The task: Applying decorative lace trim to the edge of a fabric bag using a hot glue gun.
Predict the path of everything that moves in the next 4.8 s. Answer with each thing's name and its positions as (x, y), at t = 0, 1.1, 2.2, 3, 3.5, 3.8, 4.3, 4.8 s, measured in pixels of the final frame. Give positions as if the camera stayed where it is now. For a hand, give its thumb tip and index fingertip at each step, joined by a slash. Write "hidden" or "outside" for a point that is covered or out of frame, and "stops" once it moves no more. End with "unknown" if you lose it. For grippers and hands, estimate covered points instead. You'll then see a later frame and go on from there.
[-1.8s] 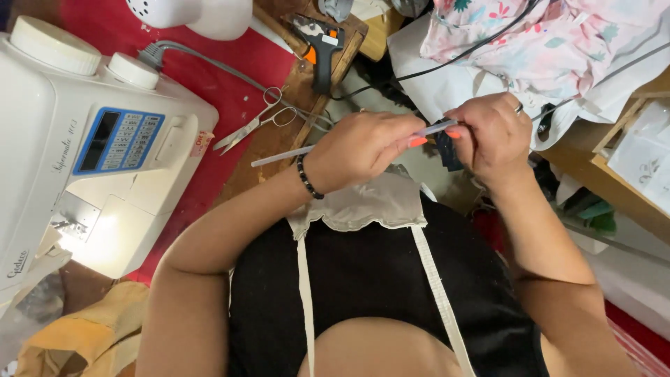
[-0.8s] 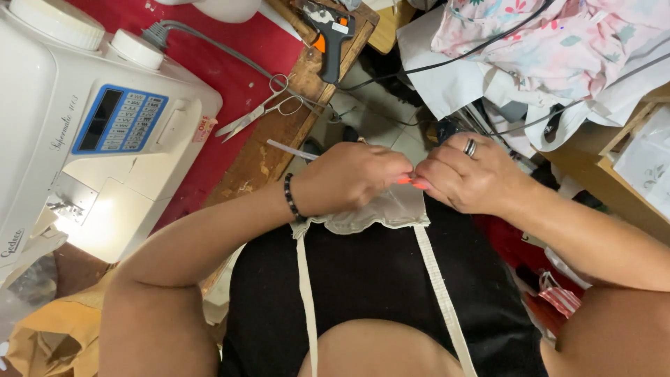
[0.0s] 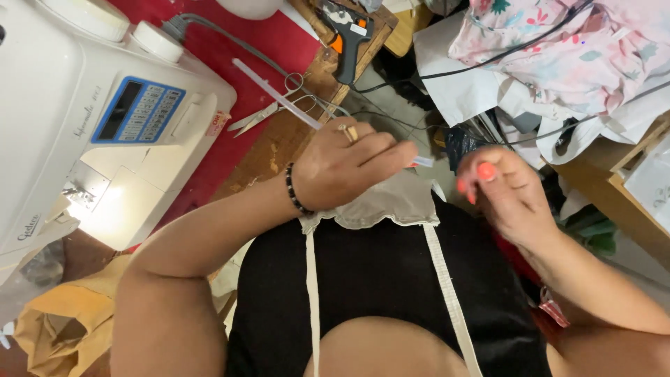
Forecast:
translucent glue stick: (327, 130) (383, 105) (358, 137) (305, 145) (251, 161) (249, 161) (268, 150) (272, 154)
silver scissors: (273, 108) (273, 108) (273, 108) (273, 108) (268, 110) (298, 102) (318, 134) (322, 137)
left hand: (407, 148)/(408, 149) (268, 110)/(271, 98) (266, 144)/(270, 166) (293, 161)/(308, 175) (245, 171)/(259, 159) (245, 172)/(249, 153) (268, 156)/(280, 152) (273, 159)/(282, 147)
right hand: (482, 170)/(467, 184) (478, 115)/(486, 100) (461, 95)/(458, 102) (315, 114)/(310, 104) (305, 90)/(281, 85) (334, 119)/(335, 95) (345, 163)/(349, 131) (342, 167)/(349, 138)

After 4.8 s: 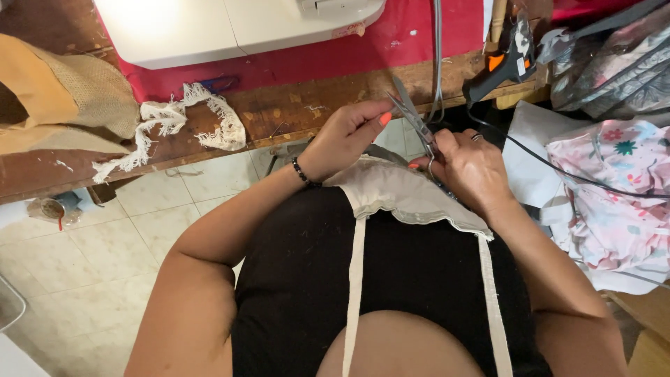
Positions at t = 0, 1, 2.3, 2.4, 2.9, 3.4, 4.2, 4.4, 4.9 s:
translucent glue stick: (385, 109) (402, 65) (410, 149) (413, 155) (413, 152) (407, 141) (385, 146) stops
silver scissors: (419, 126) (404, 70) stops
left hand: (383, 114)/(399, 111) (412, 18)/(443, 13) (460, 166)/(486, 149) (463, 171)/(488, 151) (451, 159)/(469, 148) (441, 149)/(457, 139) (444, 147)/(465, 135) (435, 147)/(458, 136) (441, 147)/(464, 136)
right hand: (415, 165)/(444, 148) (439, 95)/(404, 74) (487, 163)/(497, 152) (487, 162)/(493, 154) (463, 159)/(483, 145) (513, 134)/(482, 133) (466, 143)/(470, 132) (470, 140)/(472, 129) (478, 141)/(467, 133)

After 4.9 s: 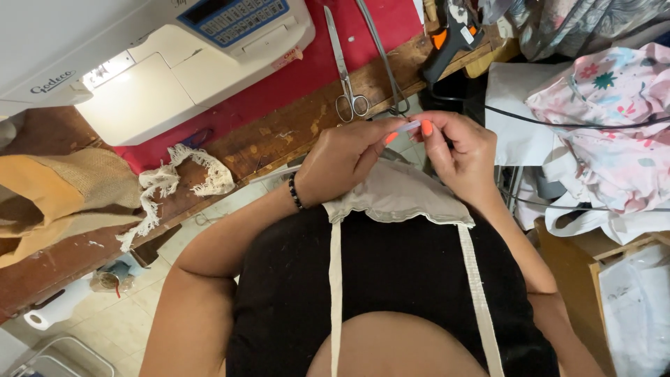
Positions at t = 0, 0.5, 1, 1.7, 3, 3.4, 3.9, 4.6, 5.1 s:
translucent glue stick: (337, 154) (337, 152) (339, 153) (343, 149) (349, 147) (443, 80) (389, 28) (389, 42) (389, 42)
left hand: (387, 141)/(406, 124) (391, 139)/(406, 121) (391, 137)/(408, 118) (394, 146)/(406, 131) (412, 135)/(419, 125) (439, 83)/(462, 87) (368, 71)/(397, 58) (288, 201)/(282, 222) (207, 230)/(207, 251)
right hand: (423, 123)/(411, 119) (424, 122)/(415, 116) (428, 122)/(414, 120) (415, 139)/(421, 130) (428, 131)/(429, 123) (518, 138)/(520, 135) (429, 99)/(428, 92) (406, 125)/(415, 140) (351, 151)/(344, 157)

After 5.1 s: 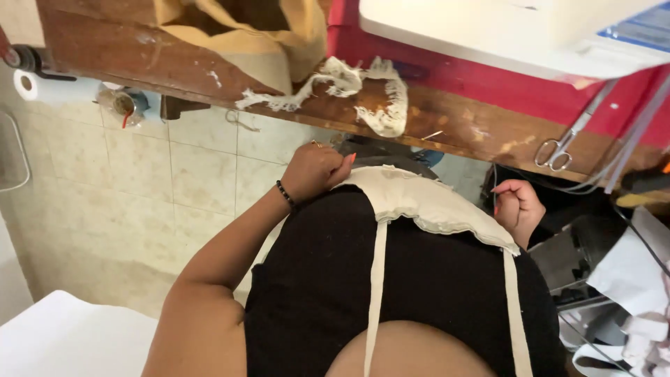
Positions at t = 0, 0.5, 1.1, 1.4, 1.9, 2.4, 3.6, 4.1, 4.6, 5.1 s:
cream fringed lace trim: (343, 79) (343, 79) (333, 69) (342, 70) (369, 98) (325, 104) (186, 63) (149, 46) (154, 45) (187, 48)
small silver needle: (431, 135) (440, 142) (466, 105) hidden hidden hidden hidden hidden hidden hidden
left hand: (353, 159)/(330, 175) (307, 134)/(287, 153) (365, 85)/(376, 79) (371, 66)/(378, 69) (339, 99)/(340, 100) (270, 110)/(277, 97) (162, 49)/(161, 51) (236, 116)/(251, 99) (209, 73)/(213, 67) (188, 53)/(194, 49)
right hand: (504, 189)/(494, 190) (433, 139)/(433, 129) (462, 97)/(461, 93) (394, 102)/(404, 84) (411, 88)/(407, 84) (411, 84)/(406, 89) (253, 103)/(255, 99) (245, 105)/(241, 100) (273, 77)/(275, 71) (279, 58)/(286, 56)

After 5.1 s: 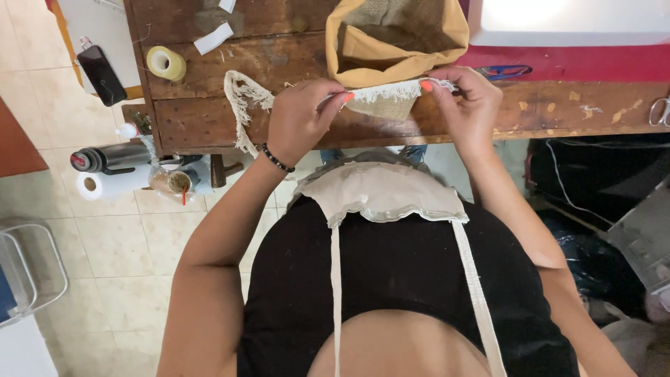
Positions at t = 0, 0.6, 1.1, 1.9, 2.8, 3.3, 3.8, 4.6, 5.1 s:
cream fringed lace trim: (325, 96) (322, 95) (315, 84) (334, 83) (316, 54) (336, 65) (327, 66) (328, 65) (423, 19)
tan burlap fabric bag: (395, 47) (395, 47) (395, 47) (393, 36) (399, 38) (399, 38) (391, 46) (385, 83) (387, 79)
left hand: (346, 96)/(345, 93) (339, 90)/(331, 91) (330, 81)/(325, 82) (321, 68)/(338, 48) (309, 38)/(310, 38) (333, 4)/outside (340, 6)/(358, 3) outside/(402, 20) (478, 18)/(480, 34)
right hand: (425, 80)/(432, 76) (428, 74)/(439, 75) (428, 75)/(437, 71) (429, 73)/(435, 76) (433, 72)/(441, 73) (431, 69)/(445, 74) (431, 91)/(445, 96) (403, 153)/(423, 117) (397, 153)/(410, 115)

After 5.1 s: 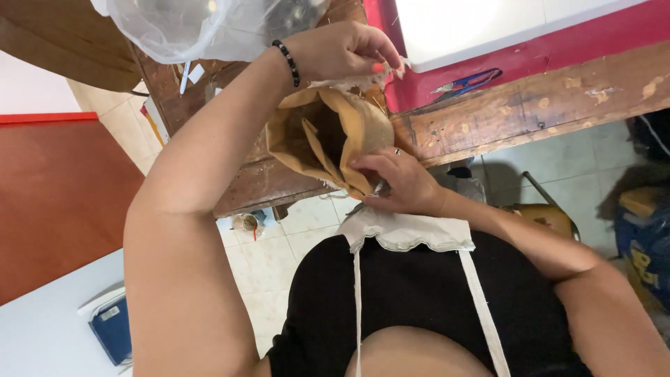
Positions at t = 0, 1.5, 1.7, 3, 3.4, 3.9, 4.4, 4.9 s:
cream fringed lace trim: (335, 84) (320, 79) (318, 70) (322, 44) (339, 76) (362, 88) (375, 97) (401, 145)
right hand: (358, 197)/(355, 164) (383, 91)/(381, 79) (381, 84)/(378, 82) (352, 11)/(339, 7) (386, 82)/(382, 76) (400, 125)/(389, 113) (407, 153)/(402, 140) (428, 178)/(415, 157)

